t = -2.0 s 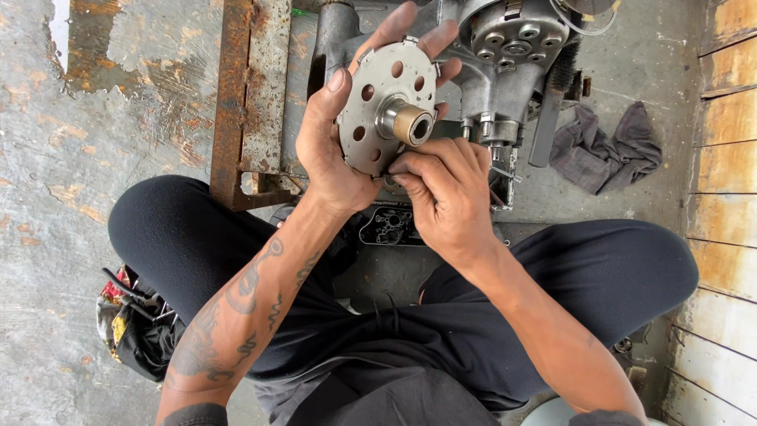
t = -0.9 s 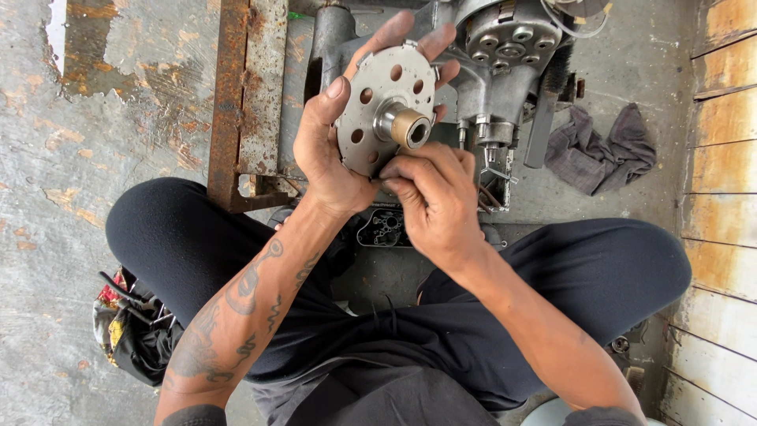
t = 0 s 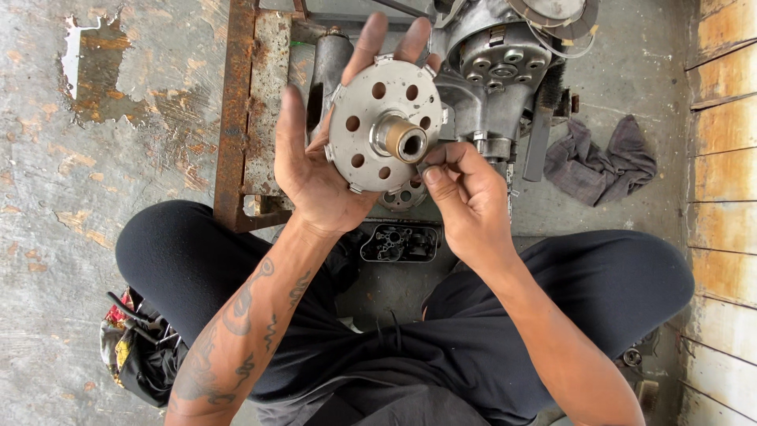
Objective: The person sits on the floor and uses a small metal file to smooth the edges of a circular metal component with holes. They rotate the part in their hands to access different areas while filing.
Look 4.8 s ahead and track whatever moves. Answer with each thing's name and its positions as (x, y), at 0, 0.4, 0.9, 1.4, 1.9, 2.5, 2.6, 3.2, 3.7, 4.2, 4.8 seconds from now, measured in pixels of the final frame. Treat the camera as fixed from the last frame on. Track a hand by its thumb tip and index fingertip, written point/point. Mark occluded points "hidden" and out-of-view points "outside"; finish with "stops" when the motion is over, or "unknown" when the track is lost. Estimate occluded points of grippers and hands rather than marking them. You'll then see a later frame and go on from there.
round perforated metal plate with hub: (386, 125) (377, 119) (385, 125) (379, 123) (378, 124) (384, 125) (387, 126) (397, 121) (389, 120) (413, 142) (417, 148)
small flat dark file: (428, 161) (415, 166) (404, 165) (380, 167) (378, 184) (374, 188) (367, 189) (440, 154) (462, 138) (435, 138) (435, 143)
left hand: (289, 100)/(384, 25) (311, 91)/(387, 34) (325, 100)/(397, 50) (322, 101)/(387, 45) (322, 104)/(387, 46) (329, 107)/(396, 46) (331, 109)/(401, 50) (317, 91)/(394, 33) (301, 89)/(390, 43) (363, 107)/(437, 70) (379, 124)/(447, 85)
right hand: (429, 174)/(425, 171) (425, 174)/(426, 167) (402, 172)/(410, 171) (389, 170)/(391, 168) (383, 191)/(387, 194) (384, 193)/(385, 190) (378, 195)/(376, 193) (442, 169)/(437, 165) (469, 147)/(468, 145) (448, 145)/(445, 142) (453, 144)/(448, 152)

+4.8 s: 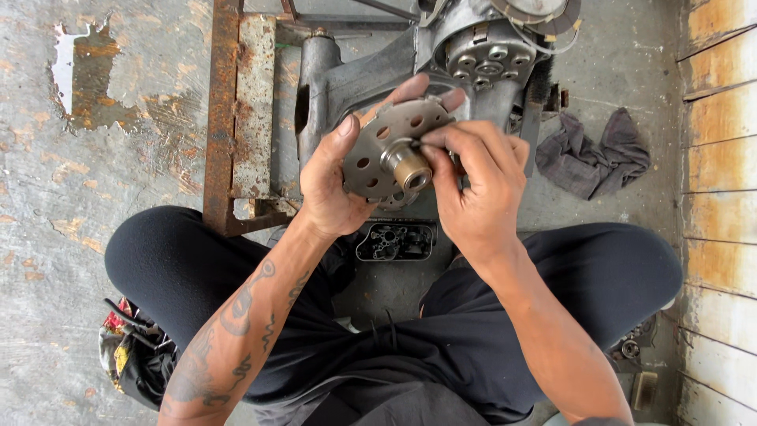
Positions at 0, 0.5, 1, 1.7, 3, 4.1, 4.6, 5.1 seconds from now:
round perforated metal plate with hub: (396, 149) (397, 152) (398, 160) (390, 154) (385, 179) (388, 139) (394, 141) (400, 150)
small flat dark file: (416, 143) (415, 146) (416, 154) (420, 156) hidden (434, 160) (433, 158) (446, 157)
left hand: (355, 127)/(426, 85) (357, 125)/(430, 91) (376, 129)/(445, 107) (351, 120)/(427, 94) (398, 128)/(452, 154) (333, 110)/(405, 68) (346, 100)/(422, 73) (364, 119)/(434, 92)
right hand: (434, 144)/(429, 151) (431, 147)/(429, 153) (428, 150)/(428, 155) (432, 163)/(432, 166) (402, 178)/(400, 180) (443, 156)/(439, 154) (439, 159)/(442, 159) (457, 159)/(460, 152)

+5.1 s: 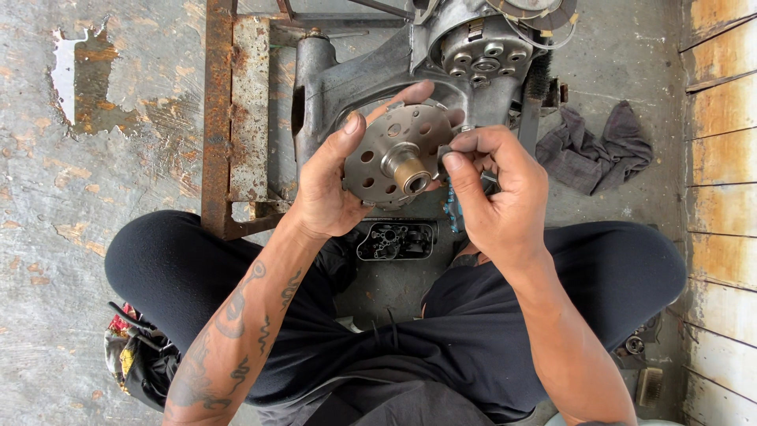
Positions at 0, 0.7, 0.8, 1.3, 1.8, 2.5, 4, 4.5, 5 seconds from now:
round perforated metal plate with hub: (396, 154) (396, 168) (393, 173) (384, 178) (385, 179) (366, 142) (391, 152) (395, 163) (394, 167)
small flat dark file: (444, 159) (415, 164) hidden hidden hidden (449, 140) (440, 144) (410, 150) (408, 154)
left hand: (358, 124)/(430, 93) (390, 153)/(440, 121) (402, 151)/(446, 127) (404, 149)/(433, 139) (403, 140)/(433, 144) (337, 105)/(386, 103) (381, 145)/(380, 160) (385, 159)/(390, 173) (385, 160)/(390, 175)
right hand: (454, 160)/(457, 154) (423, 164)/(429, 162) (416, 166)/(422, 166) (400, 173)/(394, 170) (401, 175)/(401, 173) (462, 136)/(462, 136) (450, 146)/(452, 147) (420, 151)/(419, 150) (416, 157)/(418, 154)

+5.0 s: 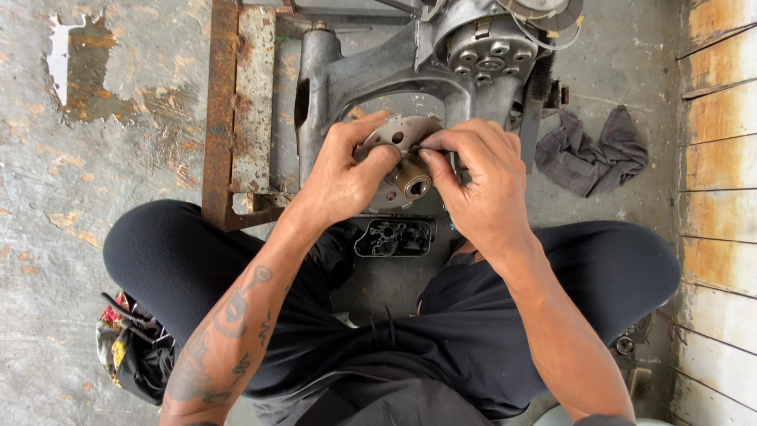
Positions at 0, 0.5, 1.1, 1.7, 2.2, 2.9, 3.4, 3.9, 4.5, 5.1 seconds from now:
round perforated metal plate with hub: (400, 162) (402, 162) (397, 149) (400, 113) (392, 134) (370, 123) (359, 108) (361, 119) (372, 128) (366, 125)
small flat dark file: (415, 149) (459, 126) (446, 156) (451, 148) (434, 155) (412, 162) (417, 164) (404, 170) (384, 180) (397, 169)
left hand: (391, 155)/(396, 170) (396, 159)/(400, 175) (384, 110)/(394, 133) (349, 88)/(380, 90) (347, 98)/(375, 96) (328, 94)/(387, 85) (288, 70)/(387, 60) (312, 79)/(392, 62) (332, 88)/(408, 75) (320, 92)/(399, 72)
right hand: (424, 152)/(425, 149) (468, 121)/(466, 123) (456, 154)/(455, 150) (460, 143)/(459, 146) (440, 151)/(437, 149) (426, 166)/(426, 166) (428, 171)/(419, 165) (410, 178)/(411, 171) (389, 185)/(391, 175) (403, 168)/(405, 167)

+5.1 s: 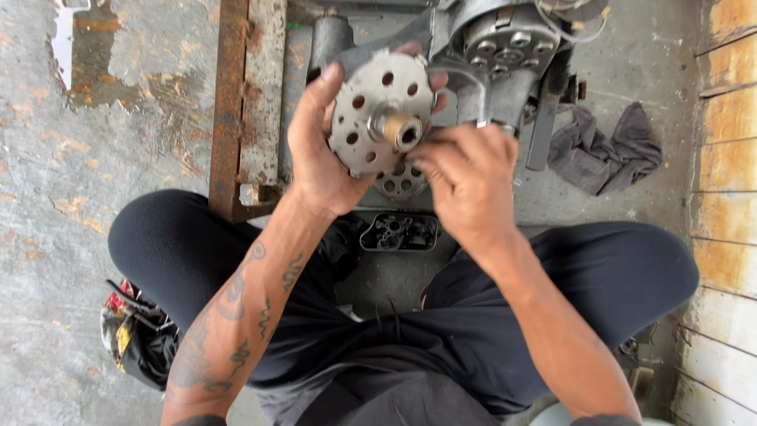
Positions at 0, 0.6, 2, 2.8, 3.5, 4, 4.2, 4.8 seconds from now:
small flat dark file: (408, 160) (369, 174) (389, 169) (369, 180) (369, 178) (415, 157) (429, 143) (382, 172)
left hand: (334, 75)/(417, 57) (330, 86)/(414, 43) (316, 87)/(392, 38) (318, 76)/(397, 44) (320, 81)/(400, 46) (312, 83)/(376, 23) (319, 90)/(395, 21) (305, 82)/(382, 23)
right hand: (414, 160)/(417, 158) (381, 176)/(379, 173) (399, 175)/(401, 171) (377, 186)/(378, 184) (379, 183)/(378, 181) (422, 168)/(416, 159) (434, 155)/(431, 150) (391, 183)/(392, 176)

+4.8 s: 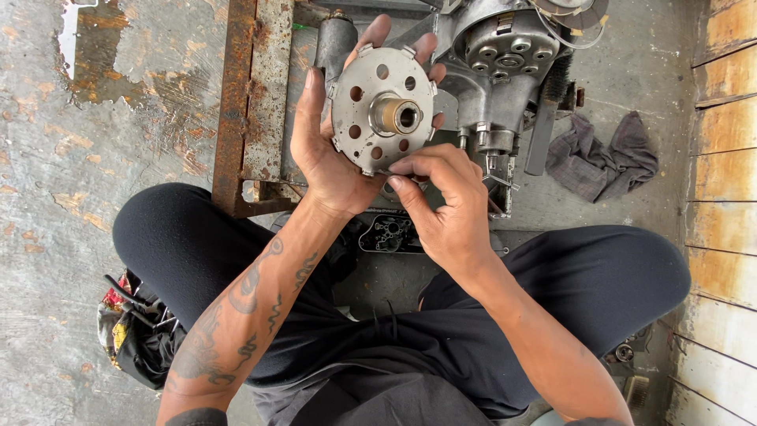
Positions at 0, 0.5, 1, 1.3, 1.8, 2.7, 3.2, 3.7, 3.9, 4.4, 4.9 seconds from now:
small flat dark file: (386, 173) (384, 171) (372, 176) (372, 172) (369, 173) (387, 153) (383, 167) (372, 172) (417, 153) (427, 151) (398, 154)
left hand: (314, 83)/(388, 29) (300, 71)/(377, 18) (322, 88)/(402, 30) (319, 85)/(391, 20) (336, 89)/(393, 37) (336, 102)/(381, 45) (330, 98)/(382, 40) (338, 95)/(386, 48) (324, 93)/(366, 33) (321, 79)/(407, 23) (329, 89)/(394, 39)
right hand: (393, 183)/(395, 177) (393, 180)/(395, 176) (382, 182)/(383, 180) (382, 180)/(383, 176) (379, 181)/(379, 174) (396, 165)/(396, 165) (394, 177)/(394, 171) (383, 182)/(382, 175) (421, 167)/(423, 159) (425, 165)/(421, 161) (405, 167)/(409, 164)

